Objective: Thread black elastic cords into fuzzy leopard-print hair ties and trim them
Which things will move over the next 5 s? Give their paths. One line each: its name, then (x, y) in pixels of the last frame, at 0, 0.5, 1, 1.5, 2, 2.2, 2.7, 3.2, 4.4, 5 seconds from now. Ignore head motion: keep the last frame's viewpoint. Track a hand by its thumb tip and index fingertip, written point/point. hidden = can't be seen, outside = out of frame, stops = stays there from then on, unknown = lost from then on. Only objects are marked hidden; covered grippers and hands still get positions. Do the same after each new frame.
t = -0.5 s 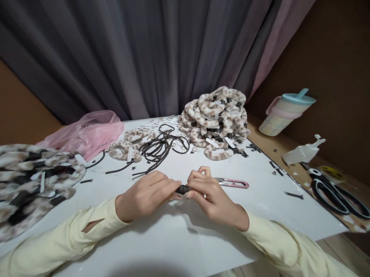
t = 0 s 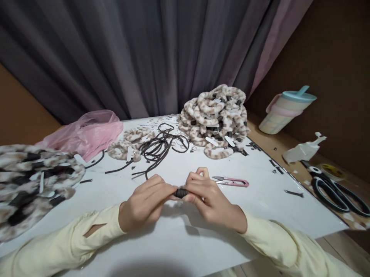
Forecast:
fuzzy leopard-print hair tie with black wrap: (182, 195) (186, 189) (187, 184) (185, 184) (179, 183) (178, 184) (176, 187) (179, 189) (175, 178) (174, 175)
pink thread snips: (231, 182) (231, 182) (231, 182) (231, 182) (231, 182) (231, 182) (231, 182) (231, 182) (210, 196) (196, 194)
left hand: (170, 195)/(181, 190) (173, 192)/(181, 192) (171, 190)/(180, 186) (172, 200)/(182, 182) (149, 157)/(133, 175) (161, 164)/(140, 181) (166, 170)/(157, 185) (191, 197)/(181, 206) (182, 168)/(184, 173) (183, 168)/(184, 170)
right hand: (184, 192)/(190, 205) (192, 193)/(186, 195) (192, 188)/(184, 183) (191, 185)/(187, 186) (187, 186)/(187, 183) (187, 187)/(186, 184) (187, 189)/(184, 188) (188, 184)/(188, 171) (217, 197)/(210, 194) (195, 196)/(193, 191)

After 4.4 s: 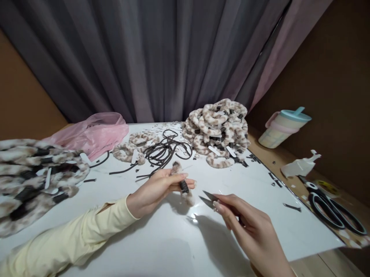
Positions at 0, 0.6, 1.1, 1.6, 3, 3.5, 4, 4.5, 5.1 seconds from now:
fuzzy leopard-print hair tie with black wrap: (182, 183) (181, 180) (176, 167) (207, 133) hidden hidden hidden hidden hidden
pink thread snips: (215, 203) (202, 201) (235, 186) (245, 186) hidden hidden hidden hidden hidden
left hand: (189, 174)/(191, 179) (190, 174)/(190, 176) (189, 159)/(190, 165) (196, 124)/(196, 121) (149, 182)/(155, 180) (139, 162)/(137, 159) (128, 162)/(137, 155) (136, 162)/(136, 165) (138, 162)/(138, 168)
right hand: (222, 204)/(214, 201) (201, 202)/(198, 197) (231, 189)/(231, 188) (247, 188)/(244, 189) unknown

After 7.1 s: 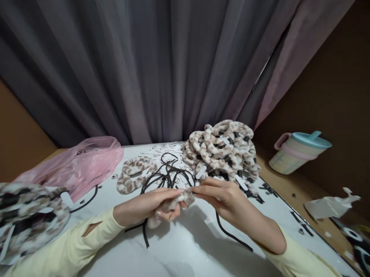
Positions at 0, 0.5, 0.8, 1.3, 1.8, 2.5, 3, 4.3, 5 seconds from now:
fuzzy leopard-print hair tie with white tag: (171, 208) (169, 224) (170, 225) (180, 212) (175, 222) (186, 209) (182, 219) (173, 212) (176, 209)
black elastic cord: (220, 225) (185, 209) (187, 209) (189, 205) (187, 208) (187, 203) (190, 224) (181, 196) (185, 198)
left hand: (185, 192)/(182, 211) (189, 201)/(182, 207) (188, 196)/(185, 210) (191, 205)/(186, 210) (190, 200)/(188, 213) (183, 208)/(181, 205) (181, 227)/(194, 221) (181, 190)/(177, 192) (181, 192)/(178, 190)
right hand: (201, 192)/(188, 192) (200, 204)/(188, 212) (201, 204)/(190, 216) (204, 203)/(186, 204) (207, 202)/(195, 214) (199, 205)/(194, 209) (194, 208)/(184, 214) (181, 197)/(180, 210) (185, 191)/(186, 210)

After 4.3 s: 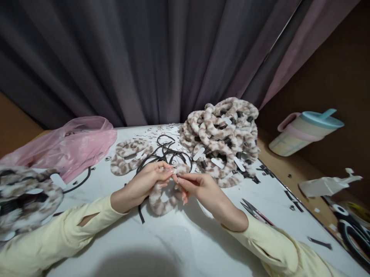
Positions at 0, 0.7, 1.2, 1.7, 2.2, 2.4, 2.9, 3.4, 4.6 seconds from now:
fuzzy leopard-print hair tie with white tag: (168, 192) (171, 190) (175, 184) (176, 181) (185, 192) (187, 194) (187, 195) (181, 202) (193, 176)
black elastic cord: (177, 177) (181, 180) (179, 178) (183, 174) (190, 186) (192, 191) (192, 190) (185, 195) (181, 185)
left hand: (177, 171)/(173, 173) (177, 173)/(173, 172) (176, 175)/(179, 174) (172, 175)/(176, 175) (181, 192)/(186, 194) (179, 194)/(188, 196) (182, 203)/(188, 208) (185, 222)/(191, 218) (174, 186)/(183, 186)
right hand: (176, 178)/(176, 191) (181, 172)/(182, 191) (180, 178)/(178, 185) (195, 183)/(193, 172) (197, 182)/(189, 176) (197, 183)/(188, 174) (199, 192)/(188, 171) (195, 184)/(191, 182) (190, 185)/(186, 188)

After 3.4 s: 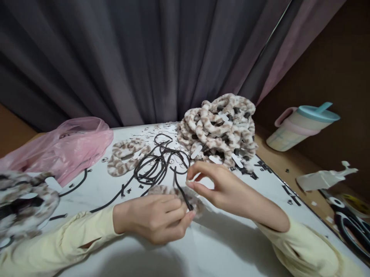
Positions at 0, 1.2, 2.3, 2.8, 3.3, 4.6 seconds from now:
fuzzy leopard-print hair tie with white tag: (178, 201) (190, 174) (174, 173) (172, 175) (175, 178) (171, 187)
black elastic cord: (183, 194) (177, 184) (170, 182) (170, 191) (174, 181) (174, 182)
left hand: (182, 221)/(188, 217) (171, 185)/(179, 185) (167, 168)/(172, 165) (167, 173)/(176, 169) (165, 176)/(169, 187) (177, 200)/(178, 201)
right hand: (192, 183)/(188, 180) (187, 183)/(183, 186) (172, 180)/(176, 197) (174, 187)/(181, 204) (193, 187)/(179, 193) (185, 191)/(181, 189)

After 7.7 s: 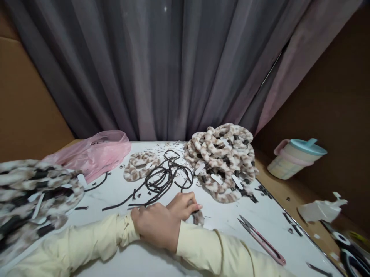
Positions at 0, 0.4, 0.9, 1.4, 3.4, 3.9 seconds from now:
fuzzy leopard-print hair tie with white tag: (197, 219) (196, 215) (196, 217) (199, 230) (172, 207) (166, 166)
left hand: (199, 205)/(196, 210) (198, 202)/(191, 205) (196, 192)/(187, 201) (200, 214)/(195, 222) (186, 192)/(176, 194) (167, 150)/(161, 155)
right hand: (139, 224)/(138, 219) (135, 223)/(136, 224) (133, 224)/(136, 226) (135, 239)/(133, 234) (120, 227)/(121, 200) unknown

